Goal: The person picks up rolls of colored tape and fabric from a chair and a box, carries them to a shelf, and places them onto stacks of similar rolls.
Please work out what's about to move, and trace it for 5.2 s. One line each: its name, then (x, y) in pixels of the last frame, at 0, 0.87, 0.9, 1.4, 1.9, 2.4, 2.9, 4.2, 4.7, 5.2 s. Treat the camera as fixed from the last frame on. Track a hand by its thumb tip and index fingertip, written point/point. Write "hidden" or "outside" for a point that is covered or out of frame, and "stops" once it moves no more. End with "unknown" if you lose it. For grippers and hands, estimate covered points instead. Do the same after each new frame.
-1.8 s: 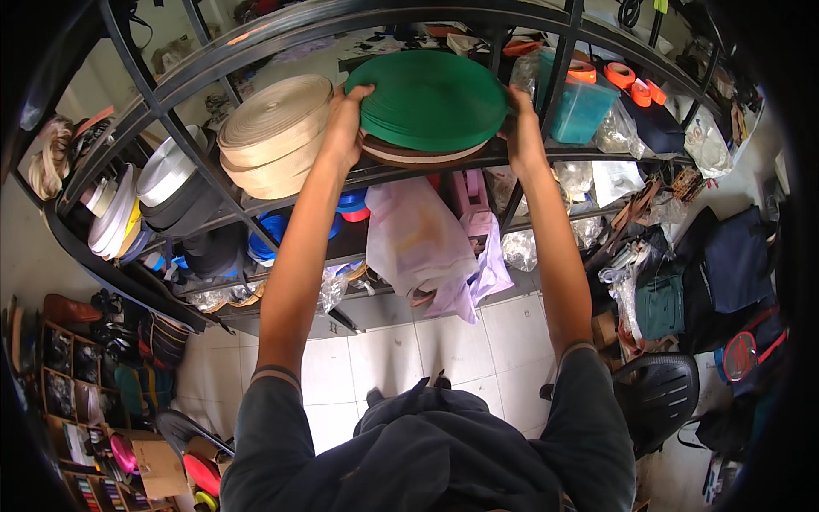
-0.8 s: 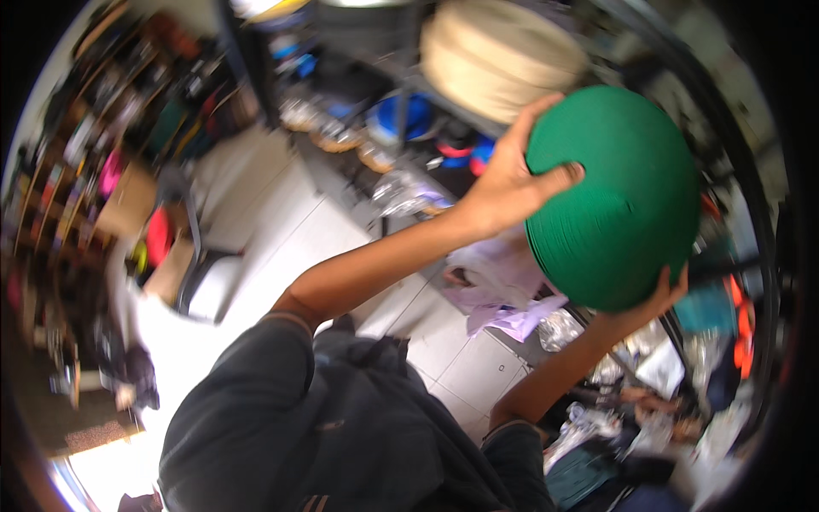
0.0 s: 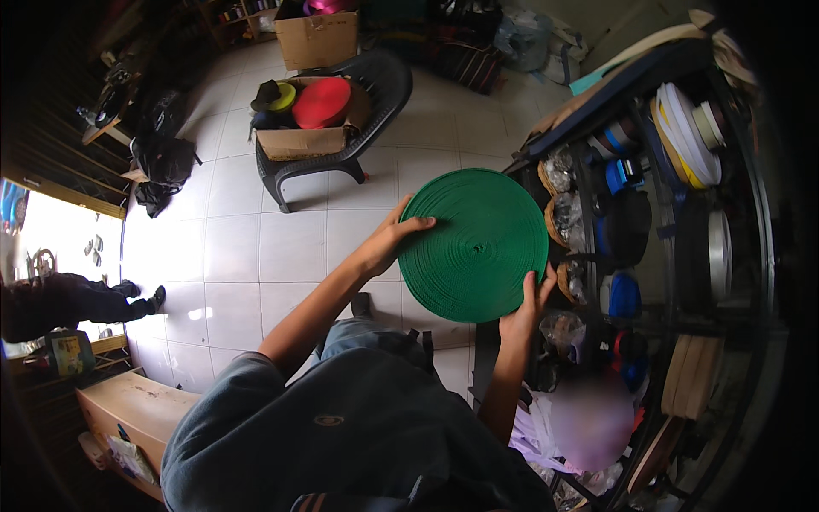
large green webbing roll: (473, 244) (395, 121) (395, 119) (373, 87) (372, 99) (373, 102) (354, 85) hidden (320, 106) (320, 106)
large red webbing roll: (321, 102) (321, 102) (321, 102) (321, 102) (330, 123) (328, 111) (275, 112) (322, 81) (396, 138) (445, 304)
left hand: (432, 222)/(430, 197) (351, 117)/(360, 120) (345, 114)/(359, 119) (299, 123)/(308, 132) (308, 128)/(308, 149) (311, 119)/(310, 131) (254, 126)/(254, 139) (288, 80)/(294, 84) (372, 105)/(390, 102) (454, 222)/(459, 245)
right hand: (533, 274)/(544, 260) (439, 129)/(450, 124) (438, 124)/(449, 120) (414, 93)/(419, 94) (407, 108)/(405, 114) (405, 112)/(411, 117) (384, 93)/(400, 96) (357, 90)/(363, 96) (409, 176)/(437, 181) (414, 355)/(434, 360)

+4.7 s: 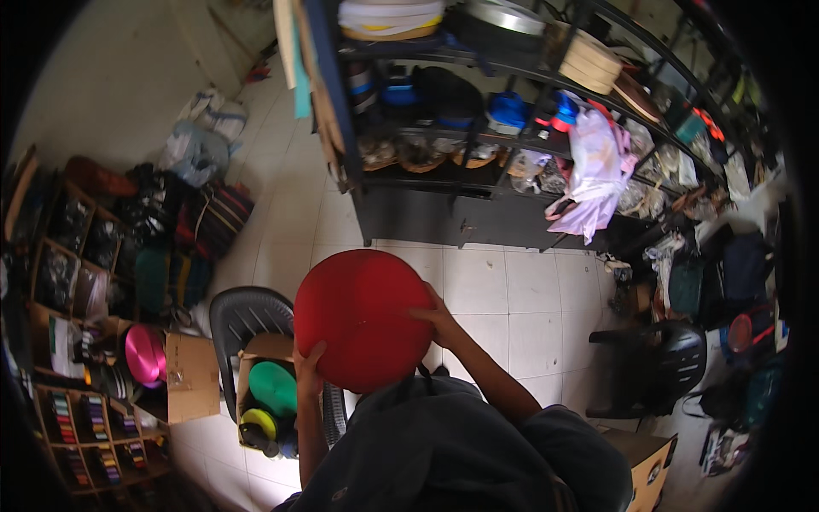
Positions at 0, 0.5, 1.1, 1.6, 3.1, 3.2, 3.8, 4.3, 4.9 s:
large red webbing roll: (363, 320) (531, 285) (618, 219) (655, 146) (628, 85) (626, 85) (636, 86) stops
left hand: (321, 343)/(309, 321) (464, 272)/(472, 267) (569, 199)/(568, 197) (619, 122)/(622, 127) (611, 71)/(609, 89) (615, 80)/(613, 97) (542, 150)/(544, 161) (421, 241)/(429, 246) (375, 74)/(383, 85)
right hand: (409, 311)/(407, 282) (562, 310)/(561, 292) (638, 257)/(629, 251) (676, 177)/(669, 171) (649, 89)/(641, 92) (651, 90)/(649, 98) (628, 104)/(634, 95) (485, 39)/(492, 8) outside

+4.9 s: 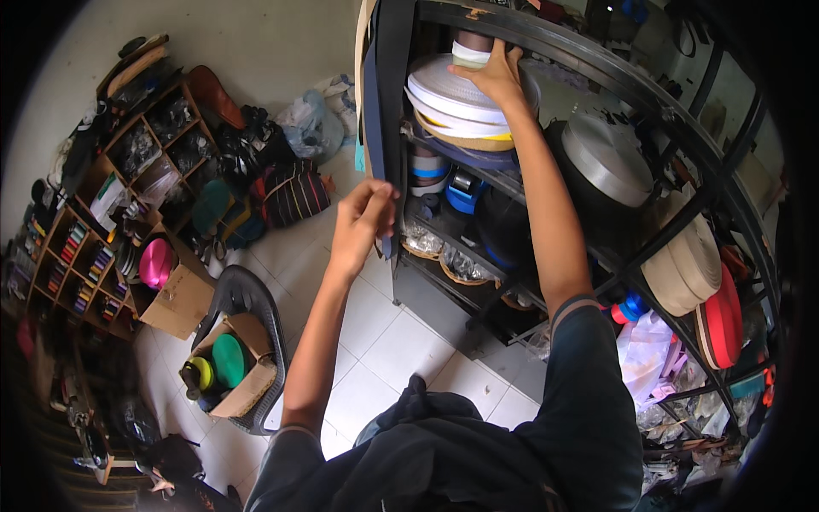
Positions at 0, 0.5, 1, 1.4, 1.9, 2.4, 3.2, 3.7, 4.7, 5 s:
stack of small brown, white and cream tape rolls: (473, 49) (488, 58) (495, 79) (342, 207) (220, 403) (217, 410) (217, 372) (226, 372) (214, 362) (219, 378)
left hand: (385, 188)/(395, 201) (422, 168)/(430, 183) (418, 164)/(427, 179) (287, 215)/(317, 198) (199, 415)/(209, 396) (204, 425)/(214, 410) (215, 371)/(217, 376) (219, 370)/(225, 372) (221, 409)/(210, 397) (220, 411)/(215, 398)
right hand: (448, 69)/(502, 25) (472, 65)/(504, 40) (483, 101)/(516, 57) (346, 246)/(362, 176) (242, 426)/(205, 393) (236, 426)/(199, 401) (225, 376)/(203, 358) (223, 367)/(223, 360) (214, 365)/(212, 346) (224, 390)/(214, 370)

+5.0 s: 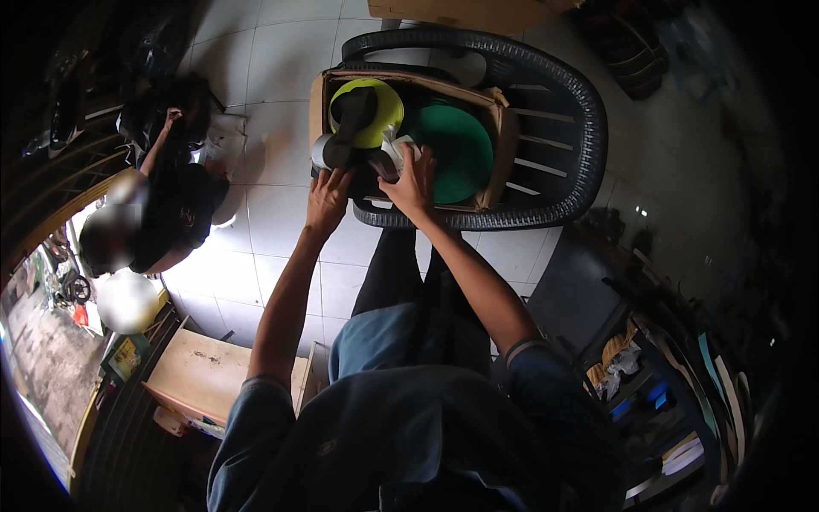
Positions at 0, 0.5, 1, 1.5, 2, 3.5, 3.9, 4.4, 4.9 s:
large green webbing roll: (448, 154) (444, 153) (439, 154) (437, 150) (436, 153) (497, 210) (529, 272) (562, 400) (582, 458)
left hand: (343, 193)/(352, 168) (405, 197)/(421, 159) (383, 192)/(414, 165) (383, 190)/(413, 166) (393, 200)/(417, 165) (458, 173)/(457, 165) (525, 255)/(522, 235) (579, 396)/(585, 379) (607, 458)/(629, 440)
right hand: (384, 178)/(400, 144) (467, 166)/(490, 148) (451, 169)/(470, 160) (462, 159)/(483, 160) (455, 130)/(475, 125) (550, 230)/(550, 217) (566, 296)/(562, 281) (563, 420)/(568, 400) (572, 469)/(580, 462)

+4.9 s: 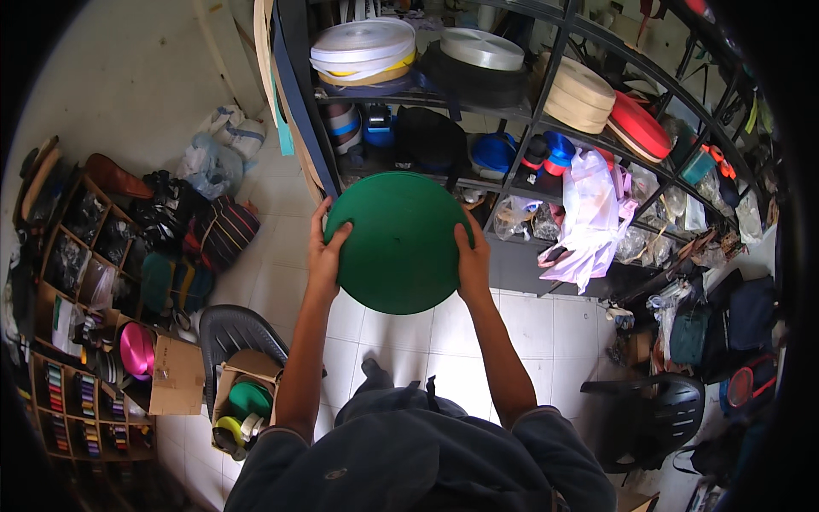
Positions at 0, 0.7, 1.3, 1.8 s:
large green webbing roll: (398, 242) (373, 45) (369, 39) (358, 32)
left hand: (349, 222)/(333, 200) (369, 83)/(330, 31) (359, 63)/(351, 38) (343, 63)/(344, 47)
right hand: (458, 224)/(460, 206) (437, 38)/(433, 36) (414, 26)/(432, 31) (363, 64)/(362, 41)

